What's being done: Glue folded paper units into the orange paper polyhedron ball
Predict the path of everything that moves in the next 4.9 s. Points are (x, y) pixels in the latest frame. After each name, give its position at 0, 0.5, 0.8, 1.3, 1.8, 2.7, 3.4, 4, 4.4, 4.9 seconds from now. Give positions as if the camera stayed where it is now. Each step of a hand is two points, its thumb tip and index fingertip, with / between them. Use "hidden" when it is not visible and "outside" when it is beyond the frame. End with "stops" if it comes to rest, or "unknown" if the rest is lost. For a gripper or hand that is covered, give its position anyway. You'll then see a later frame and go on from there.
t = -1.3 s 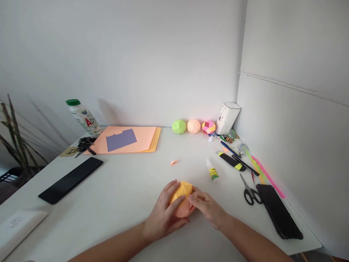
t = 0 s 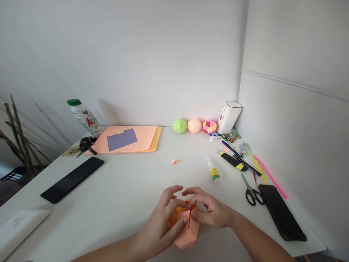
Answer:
left hand: (183, 215)/(187, 208) (185, 221)/(190, 220) (185, 218)/(187, 223) (185, 218)/(186, 224) (184, 218)/(186, 226) (185, 220)/(185, 230) (182, 204)/(178, 218) (183, 206)/(182, 219) (184, 218)/(178, 222) (185, 215)/(182, 222)
right hand: (192, 215)/(186, 213) (192, 222)/(189, 220) (191, 223)/(192, 220) (190, 226)/(194, 224) (190, 227)/(193, 224) (189, 229)/(191, 224) (188, 213)/(184, 191) (187, 211)/(182, 192) (188, 209)/(181, 192) (186, 214)/(183, 191)

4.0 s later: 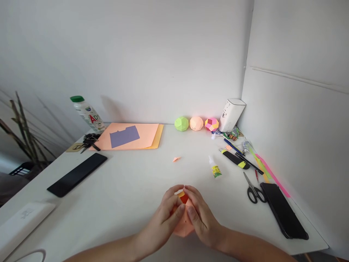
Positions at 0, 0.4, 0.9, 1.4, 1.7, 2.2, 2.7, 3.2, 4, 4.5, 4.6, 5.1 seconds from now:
orange, peach and green paper polyhedron ball: (184, 215) (184, 214) (184, 214) (185, 209) (185, 209) (186, 205) (186, 199) (187, 193) (189, 199) stops
left hand: (185, 202)/(184, 215) (187, 213)/(180, 217) (187, 211)/(184, 218) (185, 216)/(179, 222) (185, 212)/(179, 222) (186, 207)/(183, 217) (186, 225)/(181, 184) (178, 199)/(181, 178) (187, 215)/(189, 192) (186, 214)/(192, 194) stops
right hand: (189, 207)/(184, 189) (190, 206)/(183, 188) (188, 210)/(185, 188) (192, 219)/(189, 188) (194, 217)/(190, 187) (191, 217)/(190, 186) (193, 201)/(192, 180) (193, 199)/(191, 185) (189, 205)/(192, 209) stops

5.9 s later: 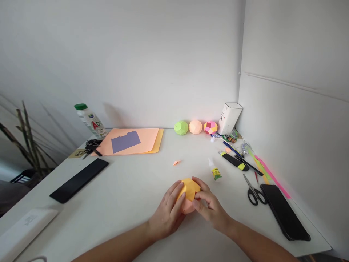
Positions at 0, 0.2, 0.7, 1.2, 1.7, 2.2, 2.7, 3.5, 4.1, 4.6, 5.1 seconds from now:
orange, peach and green paper polyhedron ball: (188, 196) (187, 197) (187, 196) (185, 195) (185, 194) (181, 193) (181, 198) stops
small glue bottle with yellow-green label: (215, 172) (215, 172) (215, 172) (215, 172) (215, 172) (217, 169) (215, 193) (209, 196) stops
left hand: (183, 205)/(187, 194) (183, 208)/(185, 193) (187, 208)/(186, 190) (184, 204)/(188, 192) (183, 204)/(183, 185) (181, 201)/(179, 182) (185, 207)/(181, 185) (187, 209)/(186, 189) (187, 210)/(185, 189) stops
right hand: (192, 200)/(194, 207) (193, 197)/(195, 206) (191, 200)/(193, 204) (195, 195)/(194, 202) (203, 183)/(204, 188) (216, 172)/(217, 167) (220, 202)/(218, 188) (213, 212)/(211, 187) (212, 210)/(210, 187) (213, 212)/(211, 188) (213, 206)/(210, 187)

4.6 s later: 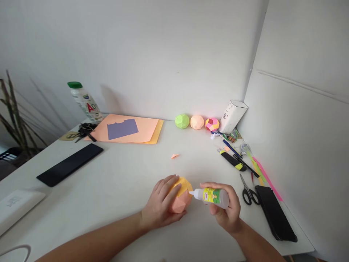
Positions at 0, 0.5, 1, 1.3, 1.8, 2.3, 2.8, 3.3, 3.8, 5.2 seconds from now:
orange, peach and green paper polyhedron ball: (179, 195) (180, 195) (181, 194) (181, 193) (184, 203) (183, 208) stops
small glue bottle with yellow-green label: (211, 196) (211, 193) (213, 182) (217, 169) (212, 169) (218, 170) stops
left hand: (183, 206)/(183, 185) (183, 207)/(183, 185) (182, 208)/(179, 181) (180, 208)/(177, 179) (179, 222)/(184, 186) (175, 225)/(187, 188) (176, 226)/(187, 190) (176, 228)/(188, 191) (176, 228)/(188, 191) (174, 230)/(186, 190)
right hand: (212, 211)/(211, 187) (212, 205)/(209, 185) (225, 174)/(215, 175) (215, 169)/(220, 171) (208, 178)/(208, 179) (199, 201)/(192, 205) (200, 199)/(195, 208) (198, 199)/(195, 207) (198, 199)/(197, 209) (199, 203)/(193, 212)

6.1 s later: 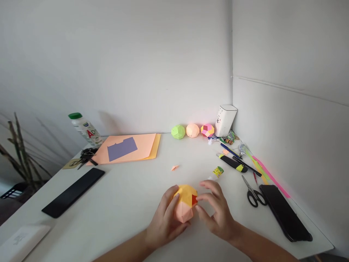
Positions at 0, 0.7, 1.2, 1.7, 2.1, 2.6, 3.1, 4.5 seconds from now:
left hand: (186, 220)/(181, 194) (186, 225)/(182, 199) (184, 219)/(181, 199) (184, 218)/(184, 199) (187, 216)/(185, 197) (189, 219)/(185, 197) (187, 217)/(181, 186) (187, 216)/(183, 188)
right hand: (200, 205)/(197, 202) (187, 207)/(186, 212) (185, 212)/(188, 214) (187, 211)/(192, 214) (188, 207)/(195, 213) (187, 206)/(192, 212) (191, 202)/(195, 210) (186, 208)/(191, 212)

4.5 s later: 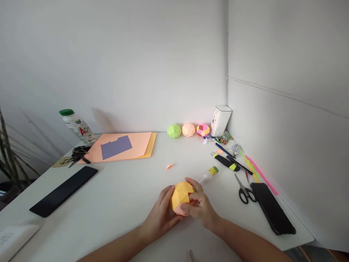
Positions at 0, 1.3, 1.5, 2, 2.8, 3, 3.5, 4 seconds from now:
orange, peach and green paper polyhedron ball: (184, 199) (182, 205) (179, 199) (180, 199) (179, 203) (179, 204) (179, 208) (180, 210)
left hand: (181, 213)/(177, 186) (175, 219)/(175, 185) (170, 204)/(170, 183) (178, 210)/(176, 185) (177, 217)/(176, 186) (178, 218)/(177, 187) (179, 231)/(177, 192) (180, 231)/(179, 197)
right hand: (179, 205)/(184, 209) (194, 200)/(190, 202) (186, 210)/(186, 207) (183, 212)/(185, 205) (193, 202)/(186, 204) (192, 203)/(187, 205) (192, 206)/(187, 209) (192, 202)/(192, 194)

